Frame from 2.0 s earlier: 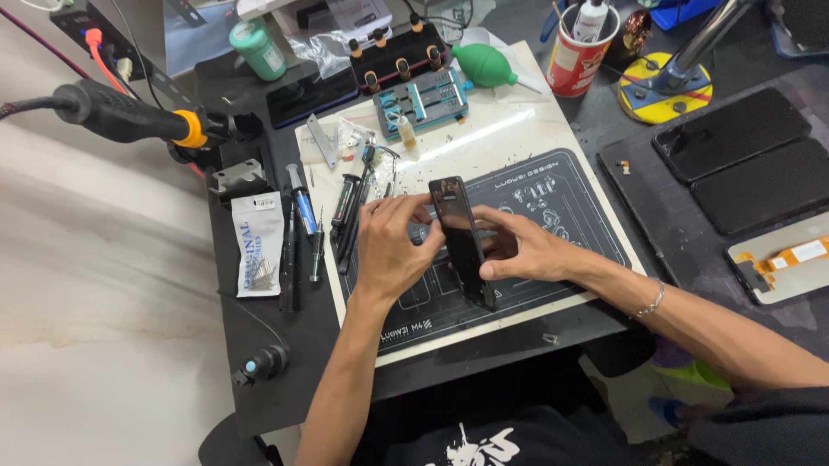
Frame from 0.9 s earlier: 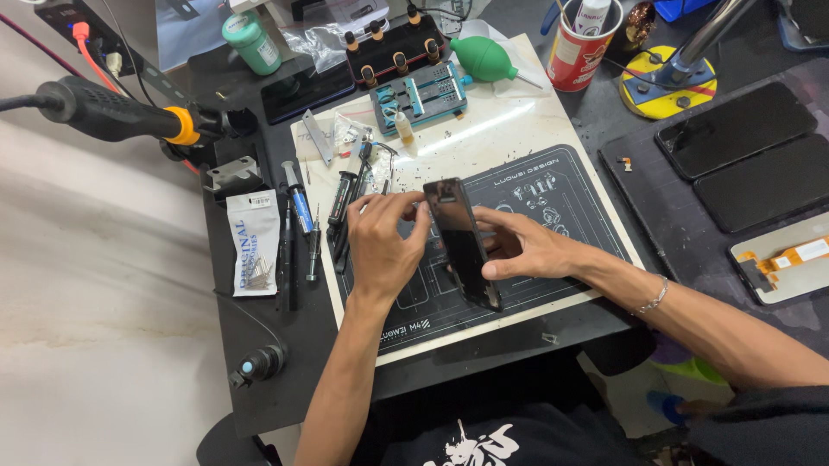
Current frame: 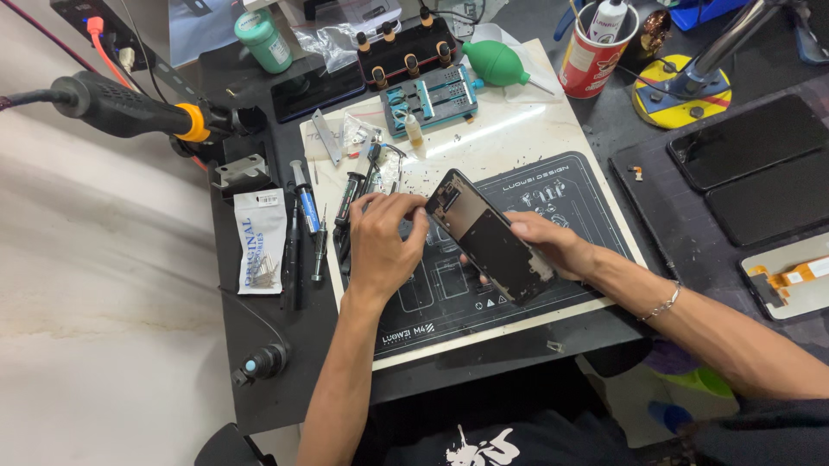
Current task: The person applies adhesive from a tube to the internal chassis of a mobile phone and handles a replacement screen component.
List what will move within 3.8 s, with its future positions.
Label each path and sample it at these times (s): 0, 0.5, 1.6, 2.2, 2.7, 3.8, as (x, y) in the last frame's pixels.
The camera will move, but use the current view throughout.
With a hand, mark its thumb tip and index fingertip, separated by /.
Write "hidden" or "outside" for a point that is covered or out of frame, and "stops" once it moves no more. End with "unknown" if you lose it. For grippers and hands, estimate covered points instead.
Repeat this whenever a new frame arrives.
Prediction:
black phone chassis frame: (490, 237) (495, 230) (496, 227) (499, 229) (502, 248) (492, 185)
right hand: (517, 228)/(467, 236) (520, 208)/(466, 226) (518, 199)/(466, 219) (520, 197)/(469, 223) (516, 213)/(474, 252) (567, 159)/(513, 187)

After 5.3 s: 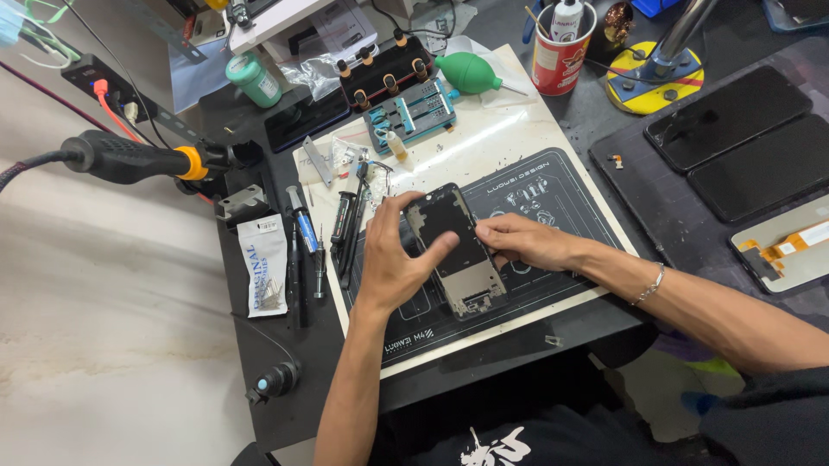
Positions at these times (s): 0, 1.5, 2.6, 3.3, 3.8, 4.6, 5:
black phone chassis frame: (455, 251) (453, 262) (448, 261) (441, 262) stops
left hand: (452, 241)/(419, 200) (462, 241)/(427, 202) (443, 237)/(428, 197) (378, 200)/(379, 210) (443, 232)/(417, 207) (432, 218)/(417, 212) (415, 212)/(417, 209)
right hand: (480, 226)/(466, 251) (478, 244)/(458, 229) (472, 247)/(452, 232) (470, 249)/(449, 233) (471, 247)/(452, 230) (467, 259)/(449, 241) (469, 255)/(451, 248)

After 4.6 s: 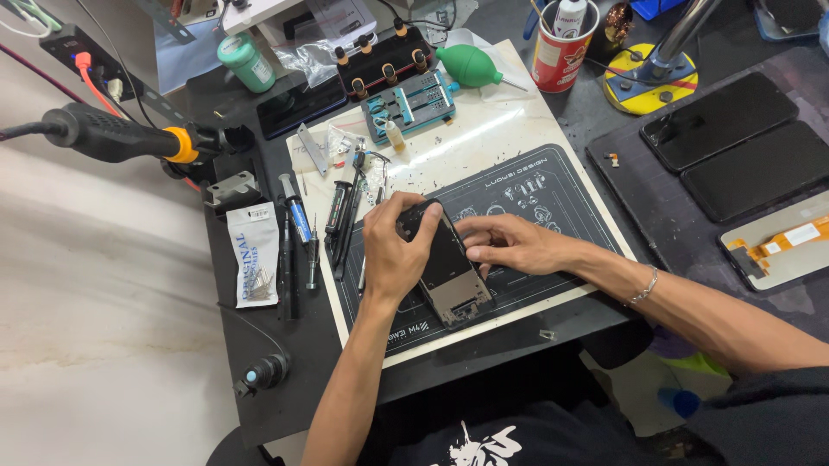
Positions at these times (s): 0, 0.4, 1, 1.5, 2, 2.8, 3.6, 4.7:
black phone chassis frame: (446, 263) (445, 257) (440, 248) (441, 240) (444, 240) (444, 248) (444, 252) (448, 263)
left hand: (437, 209)/(422, 204) (421, 203)/(423, 200) (389, 209)/(404, 193) (403, 209)/(401, 174) (425, 216)/(410, 184) (412, 208)/(410, 190) (405, 207)/(407, 198) (426, 220)/(417, 208)
right hand: (469, 252)/(450, 234) (472, 248)/(453, 241) (469, 241)/(452, 236) (472, 235)/(455, 229) (475, 234)/(456, 225) (472, 240)/(455, 233) (473, 244)/(450, 232) (470, 254)/(452, 245)

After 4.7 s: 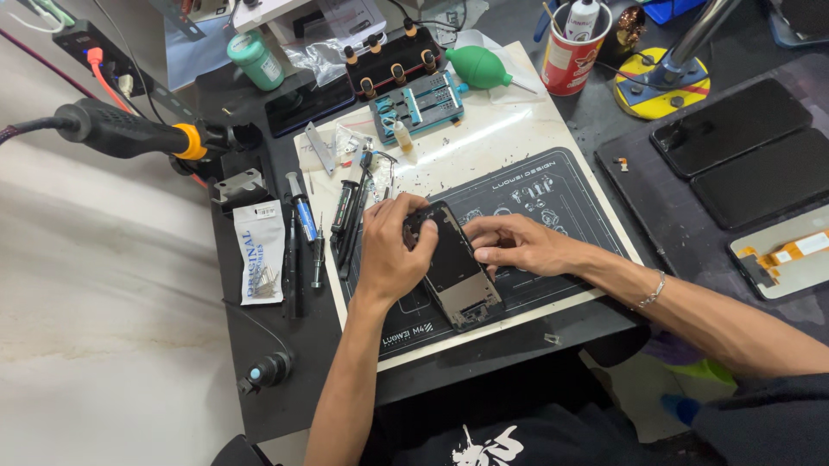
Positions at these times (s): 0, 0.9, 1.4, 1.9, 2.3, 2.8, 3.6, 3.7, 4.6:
black phone chassis frame: (453, 265) (453, 245) (464, 203) (469, 197) (463, 201) (463, 204) (467, 201) (465, 205) (453, 221)
left hand: (433, 221)/(424, 209) (477, 241)/(429, 169) (482, 262)/(419, 163) (445, 253)/(427, 226) (467, 242)/(429, 208) (464, 229)/(428, 198) (434, 257)/(421, 237) (449, 262)/(422, 235) (439, 217)/(425, 211)
right hand: (476, 256)/(457, 247) (480, 237)/(461, 231) (490, 212)/(478, 194) (492, 202)/(482, 187) (488, 215)/(477, 181) (485, 217)/(475, 181) (491, 210)/(480, 187) (490, 212)/(481, 185) (478, 231)/(461, 199)

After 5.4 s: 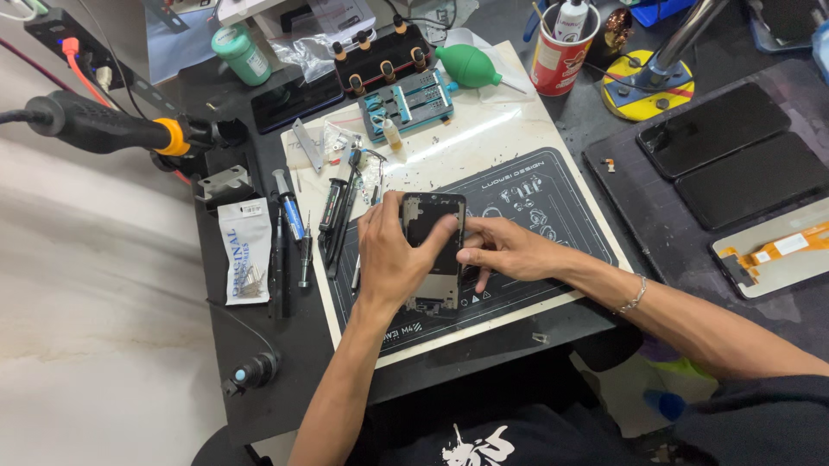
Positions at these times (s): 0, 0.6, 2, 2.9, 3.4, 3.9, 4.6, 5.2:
black phone chassis frame: (434, 252) (436, 257) (438, 219) (448, 225) (448, 227) (454, 222) stops
left hand: (450, 222)/(414, 206) (410, 197)/(412, 206) (412, 211)/(407, 173) (424, 221)/(414, 194) (427, 227)/(416, 199) (419, 221)/(416, 205) (426, 215)/(419, 222) (505, 221)/(501, 227)
right hand: (455, 253)/(445, 249) (461, 253)/(437, 231) (465, 218)/(450, 206) (474, 211)/(470, 187) (474, 212)/(472, 194) (481, 209)/(473, 202) (498, 218)/(497, 221) (607, 246)/(601, 244)

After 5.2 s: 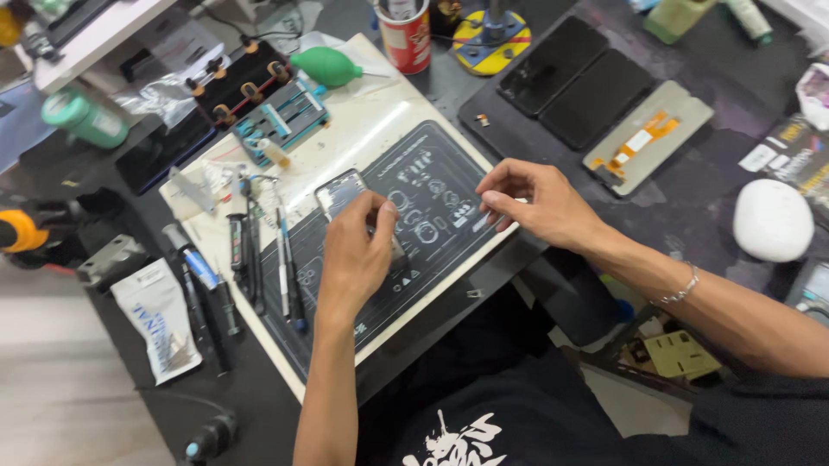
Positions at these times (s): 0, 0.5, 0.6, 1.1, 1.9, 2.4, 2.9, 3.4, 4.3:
replacement screen with orange flex cable: (648, 137) (648, 137) (648, 137) (648, 137) (639, 130) (639, 128) (635, 132) (615, 131) (409, 182)
left hand: (389, 204)/(391, 211) (536, 162)/(539, 161) (572, 149)/(578, 145) (634, 138)/(641, 116) (639, 129)/(649, 111) (634, 128)/(648, 109) (628, 135)/(643, 116) (609, 139)/(613, 108) (391, 226)/(388, 192)
right hand: (488, 196)/(485, 197) (614, 159)/(610, 150) (665, 145)/(664, 131) (703, 184)/(707, 147) (707, 173)/(706, 139) (701, 152)/(697, 127) (681, 153)/(707, 130) (658, 164)/(672, 128) (442, 193)/(437, 191)

